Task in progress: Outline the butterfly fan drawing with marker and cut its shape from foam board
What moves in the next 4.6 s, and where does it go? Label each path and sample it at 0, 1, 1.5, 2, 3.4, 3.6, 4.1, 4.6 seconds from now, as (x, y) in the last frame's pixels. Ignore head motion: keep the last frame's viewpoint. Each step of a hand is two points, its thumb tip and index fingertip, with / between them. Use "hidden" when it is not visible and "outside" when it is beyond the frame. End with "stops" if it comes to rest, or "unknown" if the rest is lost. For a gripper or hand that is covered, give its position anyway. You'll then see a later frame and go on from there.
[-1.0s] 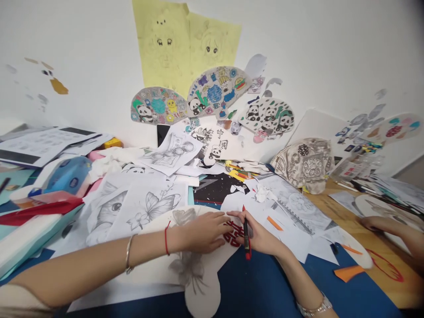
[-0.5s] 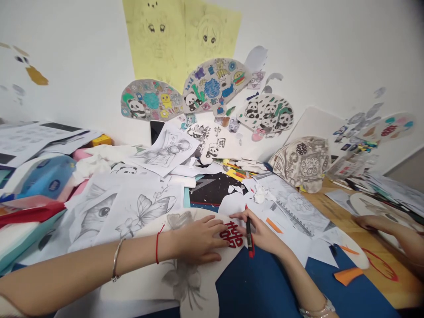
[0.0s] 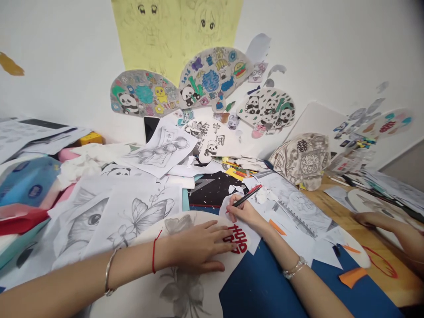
red and black marker: (245, 198) (250, 218) (254, 215) (255, 219) (260, 219) (255, 229) (257, 227) (254, 228)
red double-happiness cutout: (237, 238) hidden hidden hidden (204, 205) stops
right hand: (227, 206)/(232, 207) (227, 219)/(238, 224) (230, 220)/(241, 224) (231, 224)/(243, 227) (238, 230)/(249, 231) (236, 241)/(247, 240) (241, 240)/(250, 237) (238, 243)/(249, 240)

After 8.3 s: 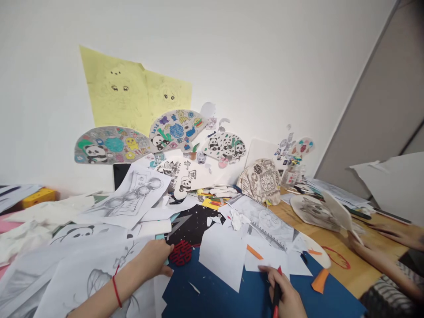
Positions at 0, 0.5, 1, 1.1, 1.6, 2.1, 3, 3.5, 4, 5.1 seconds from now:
red and black marker: (277, 294) (276, 293) (280, 295) (278, 296) (286, 304) (274, 300) (277, 301) (275, 302) (275, 304) (215, 252)
left hand: (170, 275)/(173, 248) (169, 275)/(173, 250) (169, 275)/(173, 250) (169, 275)/(174, 250) (169, 273)/(175, 248) (169, 273)/(174, 249) (169, 273)/(174, 251) (169, 271)/(175, 250) (170, 272)/(175, 251) (198, 252)/(200, 252)
right hand: (271, 286)/(271, 288) (274, 283)/(273, 288) (275, 280)/(271, 276) (274, 280)/(271, 275) (278, 280)/(282, 284) (278, 294)/(272, 289) (280, 294)/(278, 293) (274, 289)/(274, 289) (275, 292)/(273, 293) (204, 246)/(213, 245)

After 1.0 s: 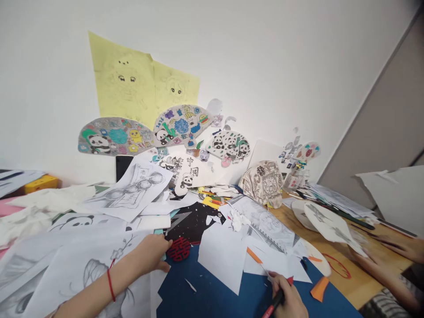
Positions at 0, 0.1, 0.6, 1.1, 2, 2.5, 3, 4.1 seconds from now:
red and black marker: (277, 299) (275, 301) (283, 309) (270, 304) (274, 306) (272, 306) (272, 308) (214, 251)
left hand: (165, 271)/(171, 246) (166, 270)/(171, 246) (166, 268)/(173, 244) (165, 269)/(172, 245) (165, 268)/(172, 246) (166, 267)/(172, 246) (166, 267)/(173, 247) (196, 250)/(198, 250)
right hand: (273, 284)/(269, 279) (272, 284)/(268, 278) (276, 284)/(280, 289) (275, 298)/(269, 293) (277, 299)/(275, 297) (271, 293)/(271, 293) (273, 296)/(270, 297) (202, 244)/(211, 244)

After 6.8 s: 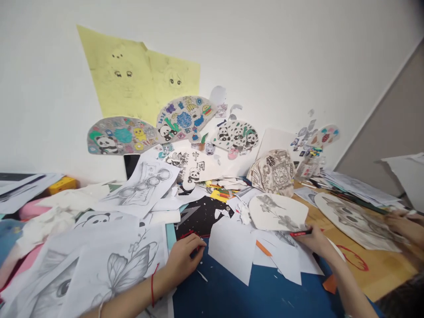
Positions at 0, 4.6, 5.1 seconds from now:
white fan-shaped board with butterfly and flower drawing: (278, 214) (278, 214) outside
red and black marker: (301, 233) hidden (204, 264)
left hand: (201, 247)/(206, 248) (16, 246)/(12, 238) outside

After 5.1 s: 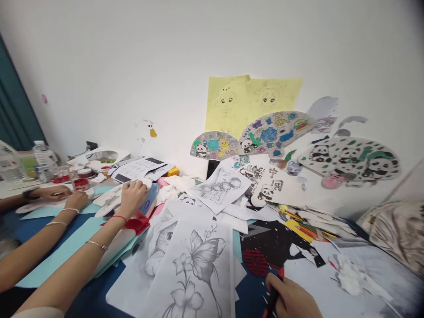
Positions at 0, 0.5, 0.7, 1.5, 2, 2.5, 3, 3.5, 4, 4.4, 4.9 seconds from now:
white fan-shaped board with butterfly and flower drawing: (119, 197) (261, 191) (278, 205) (272, 212) (247, 212) (245, 213) (248, 214) (246, 215) (245, 217) (245, 217) (246, 221)
red and black marker: (274, 294) (317, 305) (359, 312) (354, 278) (335, 278) (313, 280) (326, 281) (335, 283) (330, 276) (333, 280) (320, 285)
left hand: (148, 188)/(147, 190) (247, 249)/(252, 254) (284, 275)/(290, 281) (232, 221)/(248, 229) (230, 227)/(245, 238) (231, 227)/(244, 239) (232, 228)/(248, 242) (231, 229)/(244, 237) (230, 230)/(248, 247) (231, 232)/(248, 253) (230, 233)/(245, 250)
right hand: (284, 295)/(271, 293) (289, 281)/(300, 282) (314, 275)/(322, 282) (326, 260)/(342, 269) (309, 256)/(327, 267) (289, 257)/(305, 265) (298, 262)/(316, 271) (310, 262)/(331, 272) (308, 263)/(330, 274) (309, 266)/(328, 276) (303, 271)/(320, 274)

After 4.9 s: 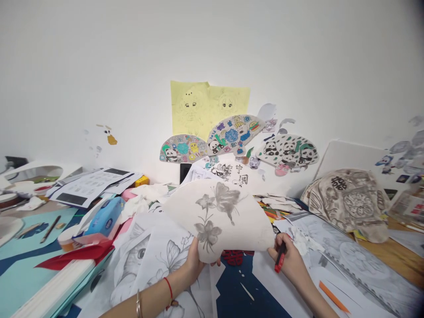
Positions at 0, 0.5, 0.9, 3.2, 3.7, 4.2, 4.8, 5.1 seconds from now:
white fan-shaped board with butterfly and flower drawing: (219, 217) (215, 213) (232, 203) (265, 176) stops
red and black marker: (281, 256) (278, 253) (298, 243) hidden (352, 303) (336, 289) (299, 292) (298, 289)
left hand: (205, 233)/(221, 245) (205, 229)/(221, 240) (206, 229)/(220, 237) (215, 258)/(217, 266) unknown
right hand: (269, 249)/(280, 247) (266, 242)/(278, 246) (281, 233)/(294, 236) unknown

